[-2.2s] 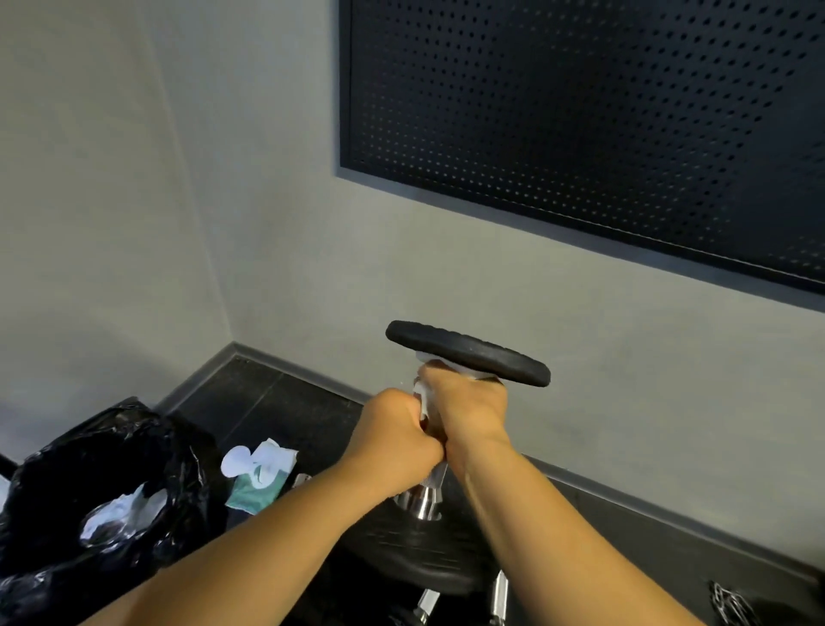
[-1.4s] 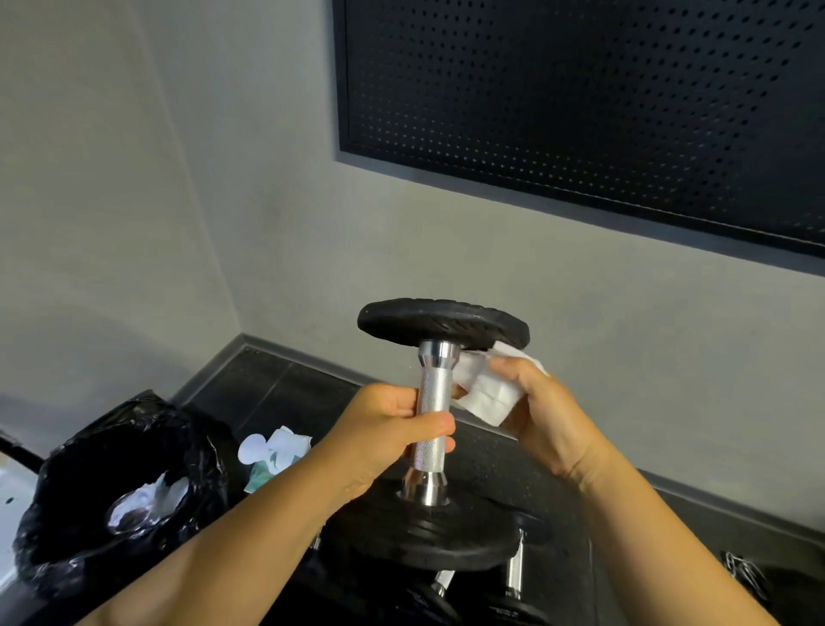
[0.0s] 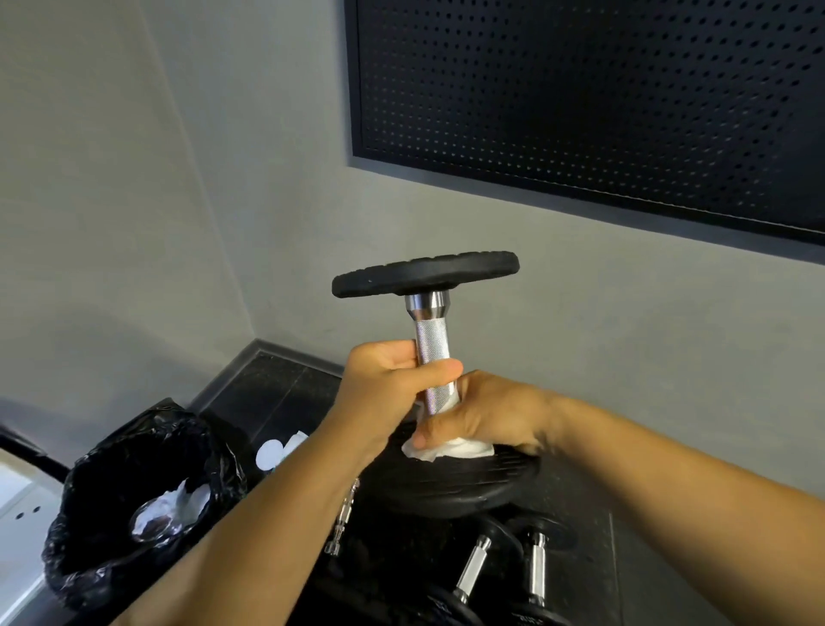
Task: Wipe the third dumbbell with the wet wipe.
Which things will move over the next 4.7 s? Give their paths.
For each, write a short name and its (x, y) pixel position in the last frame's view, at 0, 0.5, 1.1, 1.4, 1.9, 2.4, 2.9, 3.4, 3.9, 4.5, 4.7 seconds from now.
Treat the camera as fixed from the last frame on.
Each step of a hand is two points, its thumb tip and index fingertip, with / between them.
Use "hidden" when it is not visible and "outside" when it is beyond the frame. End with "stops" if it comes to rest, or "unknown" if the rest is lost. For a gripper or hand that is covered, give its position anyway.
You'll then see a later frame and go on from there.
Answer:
black dumbbell with chrome handle: (436, 368) (423, 370) (395, 375) (397, 392) (410, 420) (426, 435) (430, 436) (432, 441) (426, 437) (429, 429) (428, 429)
white wet wipe: (447, 443) (430, 447) (442, 427) (446, 398) (419, 406) (412, 390) (426, 414) (425, 466) (491, 420) (476, 400) (448, 395)
left hand: (457, 367)/(456, 350) (451, 362)/(436, 377) (397, 367)/(415, 350) (406, 369)/(427, 360) (365, 355)/(439, 381) (389, 354)/(459, 387) (389, 350)/(466, 392) (393, 343)/(465, 401) (370, 343)/(454, 402) (419, 355)/(447, 383) (421, 356)/(448, 376)
right hand: (411, 449)/(417, 435) (404, 425)/(426, 400) (409, 451)/(419, 443) (414, 440)/(425, 444) (391, 362)/(441, 391) (414, 392)/(410, 392) (435, 417)/(409, 412) (436, 469)/(409, 466) (476, 365)/(490, 355) (480, 349)/(495, 354) (452, 387)/(439, 388)

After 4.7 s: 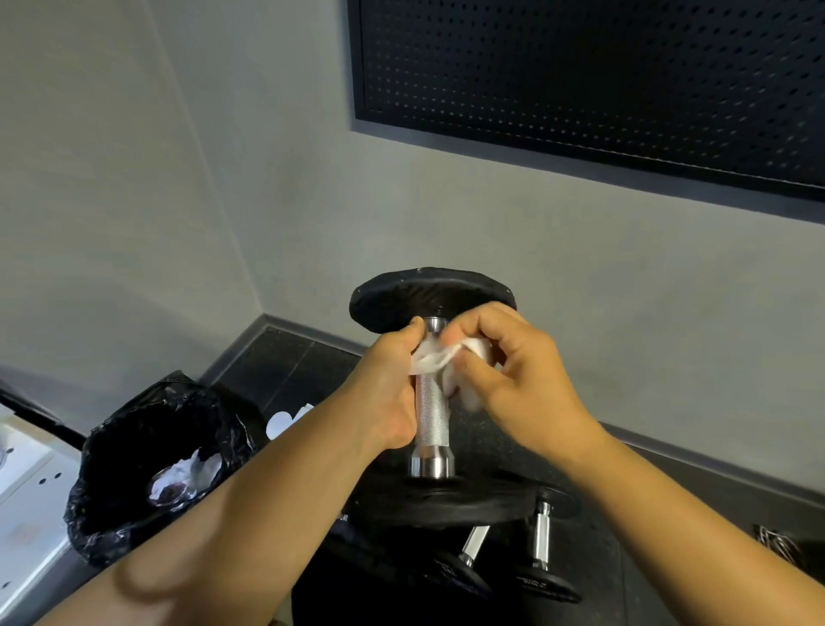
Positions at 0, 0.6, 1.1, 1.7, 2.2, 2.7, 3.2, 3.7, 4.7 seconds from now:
black dumbbell with chrome handle: (433, 398) (437, 400) (432, 401) (433, 401) (421, 397) (418, 404) (411, 398) (388, 392) (376, 387)
white wet wipe: (454, 361) (450, 394) (463, 437) (487, 344) (443, 367) (420, 456) (413, 438) (439, 494) (444, 412)
left hand: (426, 323)/(454, 345) (430, 324)/(462, 349) (421, 325)/(463, 364) (415, 325)/(453, 343) (407, 325)/(442, 340) (399, 330)/(438, 355) (395, 324)/(432, 347) (419, 324)/(409, 336) (402, 315)/(383, 335)
right hand: (458, 353)/(444, 354) (449, 369)/(425, 354) (462, 417)/(439, 420) (468, 308)/(482, 280) (449, 348)/(439, 353) (417, 444)/(397, 435) (416, 425)/(398, 418) (410, 462)/(410, 462) (441, 404)/(445, 421)

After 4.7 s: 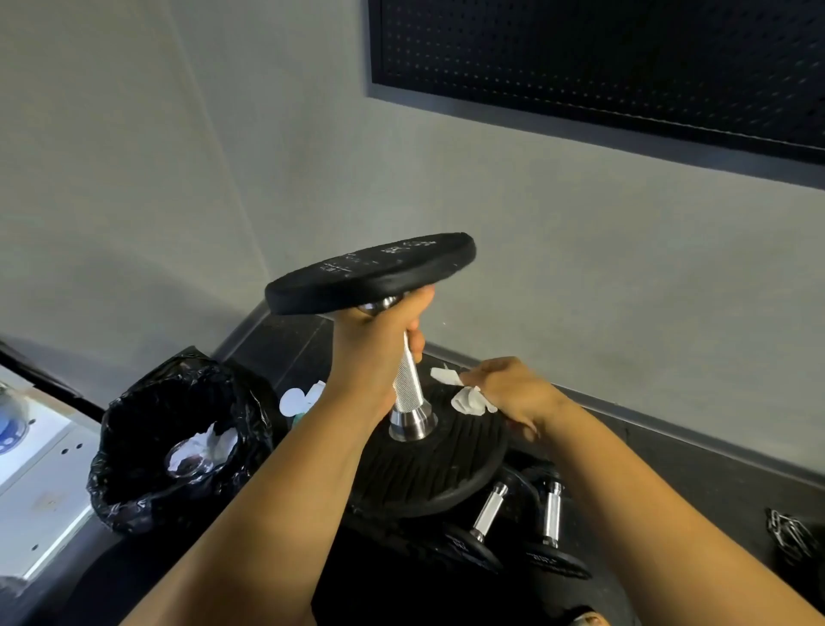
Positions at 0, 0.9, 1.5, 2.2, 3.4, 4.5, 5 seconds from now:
black dumbbell with chrome handle: (401, 368) (387, 365) (393, 345) (380, 331) (379, 335) (383, 359) (346, 368)
white wet wipe: (467, 394) (449, 420) (461, 393) (466, 389) (478, 411) (475, 340) (452, 370)
left hand: (428, 293)/(409, 313) (420, 286)/(396, 301) (421, 276)/(404, 293) (390, 242)/(378, 258) (383, 250)/(377, 279) (388, 275)/(366, 316) (330, 293)/(337, 316)
right hand: (464, 386)/(468, 403) (424, 384)/(432, 388) (439, 378)/(444, 401) (438, 345)/(464, 346) (468, 354)/(495, 387) (478, 323)/(486, 331) (469, 362)/(456, 363)

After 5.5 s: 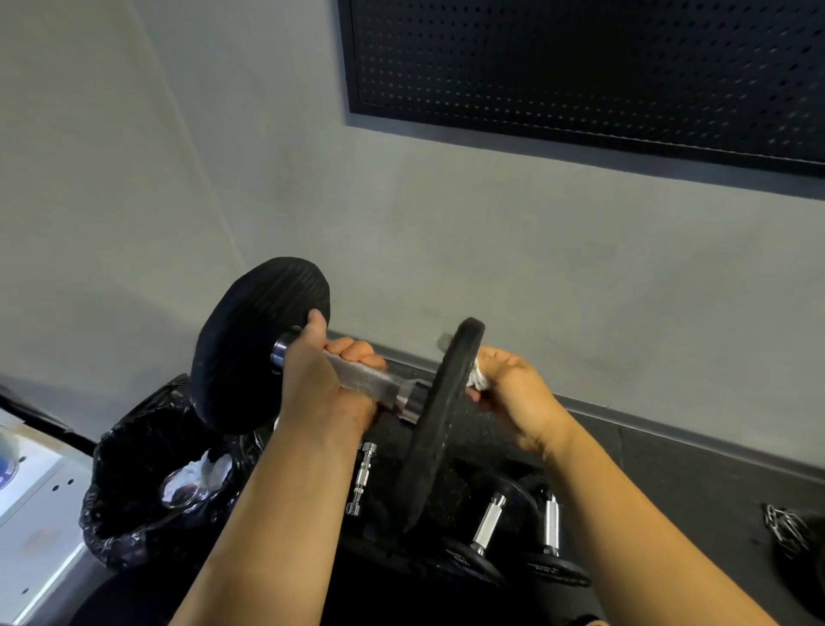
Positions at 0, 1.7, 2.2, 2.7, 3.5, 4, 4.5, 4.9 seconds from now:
black dumbbell with chrome handle: (351, 377) hidden hidden (357, 366) (362, 354) (373, 368) (382, 379) (370, 378)
white wet wipe: (473, 369) (468, 338) (480, 317) (449, 341) (472, 375) (493, 396) (498, 321) (474, 348)
right hand: (467, 355)/(452, 375) (470, 351)/(455, 336) (486, 326)/(466, 314) (460, 356)/(456, 305) (486, 395)/(477, 346) (491, 397)/(476, 410) (509, 312)/(489, 312) (488, 333)/(468, 331)

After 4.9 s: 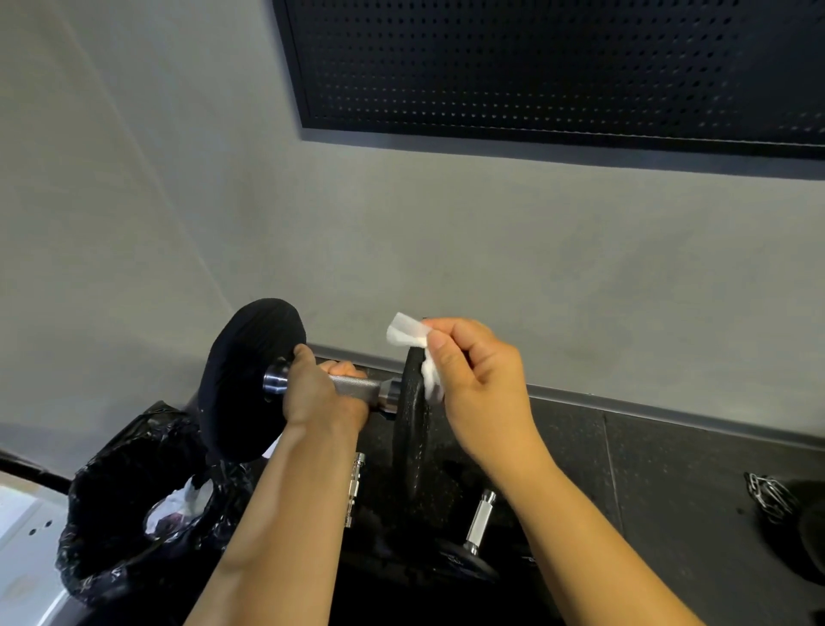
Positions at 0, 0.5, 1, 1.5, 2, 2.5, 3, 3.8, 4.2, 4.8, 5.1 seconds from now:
black dumbbell with chrome handle: (334, 386) (351, 369) (347, 353) (393, 407) (418, 430) (435, 428) (443, 395) (453, 383) (439, 387) stops
white wet wipe: (418, 346) (451, 402) (452, 433) (436, 310) (443, 344) (481, 329) (500, 299) (509, 286) (485, 296) (486, 297) (486, 289)
left hand: (304, 377)/(316, 379) (319, 317)/(320, 320) (331, 288)/(328, 328) (412, 364)/(408, 357) (456, 399)/(442, 388) (469, 390)/(457, 386) (480, 350)/(463, 344) (498, 368)/(484, 361) (486, 378)/(465, 366) (483, 379)/(475, 379) (482, 353)/(464, 357)
right hand: (432, 330)/(408, 330) (457, 388)/(437, 398) (453, 415)/(443, 417) (429, 328)/(441, 302) (438, 353)/(428, 339) (461, 344)/(469, 310) (482, 312)/(490, 276) (487, 302)/(498, 263) (463, 303)/(477, 274) (465, 318)/(476, 294) (464, 304)/(479, 270)

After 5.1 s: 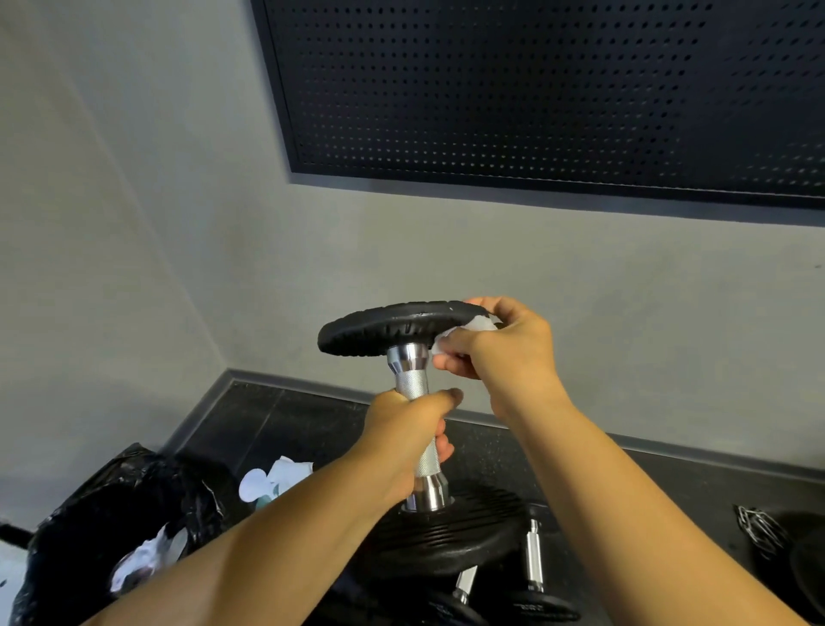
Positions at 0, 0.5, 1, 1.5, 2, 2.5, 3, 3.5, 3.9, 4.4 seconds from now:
black dumbbell with chrome handle: (419, 428) (412, 445) (395, 472) (402, 480) (407, 477) (397, 489) (402, 495) (366, 493) (356, 489) (354, 497)
white wet wipe: (465, 332) (487, 343) (399, 351) (468, 374) (474, 357) (449, 354) (478, 365) (466, 389) (471, 392) (452, 404)
left hand: (463, 394)/(446, 397) (455, 411)/(439, 421) (424, 438)/(418, 448) (446, 450)/(418, 458) (444, 438)/(437, 446) (437, 442)/(424, 450) (441, 460)/(412, 466) (417, 459)/(395, 473) (403, 468)/(389, 469) (404, 477)/(392, 477)
right hand: (444, 347)/(458, 314) (475, 358)/(478, 347) (421, 353)/(415, 356) (470, 384)/(439, 370) (468, 374)/(465, 373) (472, 375)/(453, 365) (477, 390)/(455, 387) (474, 398)/(464, 418) (473, 380)/(468, 384) (461, 404)/(463, 417)

